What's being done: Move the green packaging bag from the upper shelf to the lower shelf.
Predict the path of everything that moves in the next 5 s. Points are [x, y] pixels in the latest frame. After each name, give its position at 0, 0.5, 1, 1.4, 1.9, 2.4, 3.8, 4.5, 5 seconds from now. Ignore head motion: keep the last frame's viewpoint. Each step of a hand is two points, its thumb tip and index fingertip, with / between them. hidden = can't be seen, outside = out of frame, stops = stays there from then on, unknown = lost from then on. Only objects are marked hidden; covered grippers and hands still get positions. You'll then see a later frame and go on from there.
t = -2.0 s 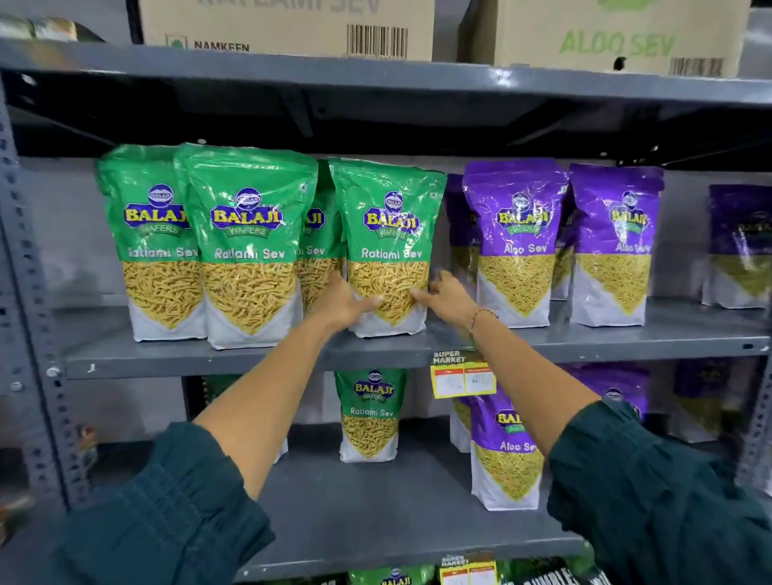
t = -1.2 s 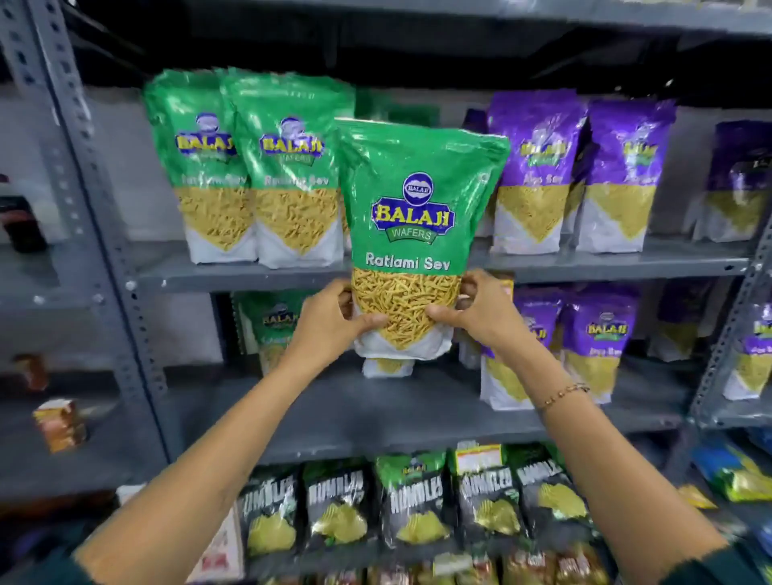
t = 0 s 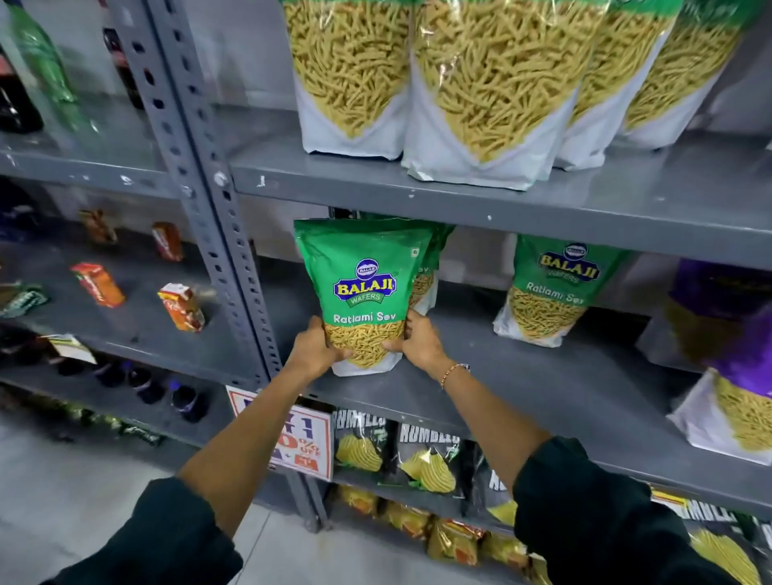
green Balaji Ratlami Sev bag: [495, 75] [495, 75] [491, 7] outside [562, 247] [502, 331] stops
green Balaji Ratlami Sev bag: [613, 75] [613, 75] [613, 75] [613, 75] [613, 75] [613, 75] [613, 75] outside outside
left hand: [352, 354]/[328, 334] [442, 265]/[433, 269] [516, 87]/[423, 35] [575, 123]/[444, 57] [547, 479]/[481, 343] [502, 439]/[458, 372] [641, 132]/[637, 131] [582, 122]/[507, 75] [703, 138]/[632, 89]
right hand: [381, 352]/[390, 321] [469, 287]/[458, 281] [537, 97]/[603, 37] [579, 118]/[618, 65] [600, 471]/[649, 390] [523, 436]/[538, 395] [713, 151]/[742, 129] [591, 118]/[626, 93] [744, 138]/[769, 93]

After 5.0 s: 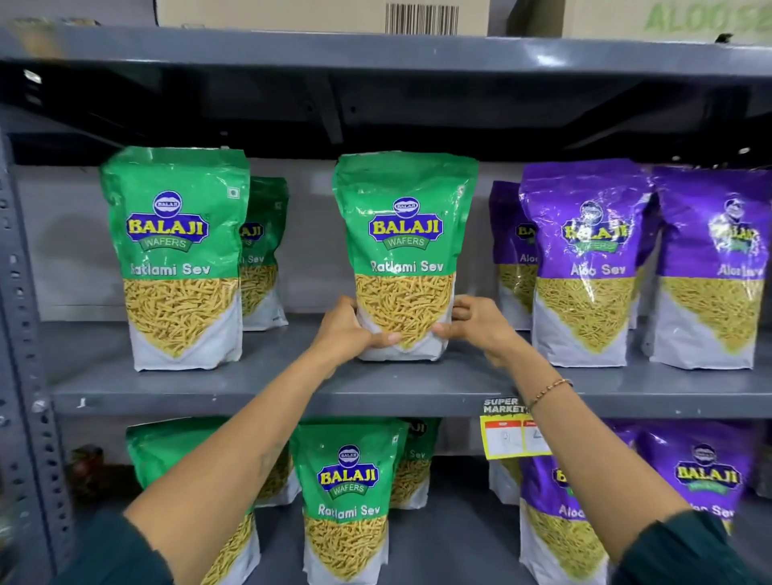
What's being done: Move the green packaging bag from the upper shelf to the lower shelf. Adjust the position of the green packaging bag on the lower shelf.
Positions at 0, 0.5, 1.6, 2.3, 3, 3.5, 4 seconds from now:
green Balaji Ratlami Sev bag: [347, 498] [347, 498] [347, 498] [347, 498] [353, 481] [402, 487] [409, 480]
green Balaji Ratlami Sev bag: [404, 256] [405, 260] [397, 345] stops
green Balaji Ratlami Sev bag: [180, 257] [180, 257] [206, 255] [209, 340] stops
left hand: [404, 338]/[367, 310] [394, 338]/[357, 310] [199, 342]/[189, 317] [248, 410]/[247, 416] [334, 566]/[311, 557] [384, 573]/[369, 543] [356, 558]/[341, 544]
right hand: [429, 334]/[433, 310] [441, 343]/[463, 309] [220, 328]/[237, 311] [273, 435]/[270, 432] [360, 579]/[381, 537] [413, 584]/[428, 542] [429, 564]/[442, 559]

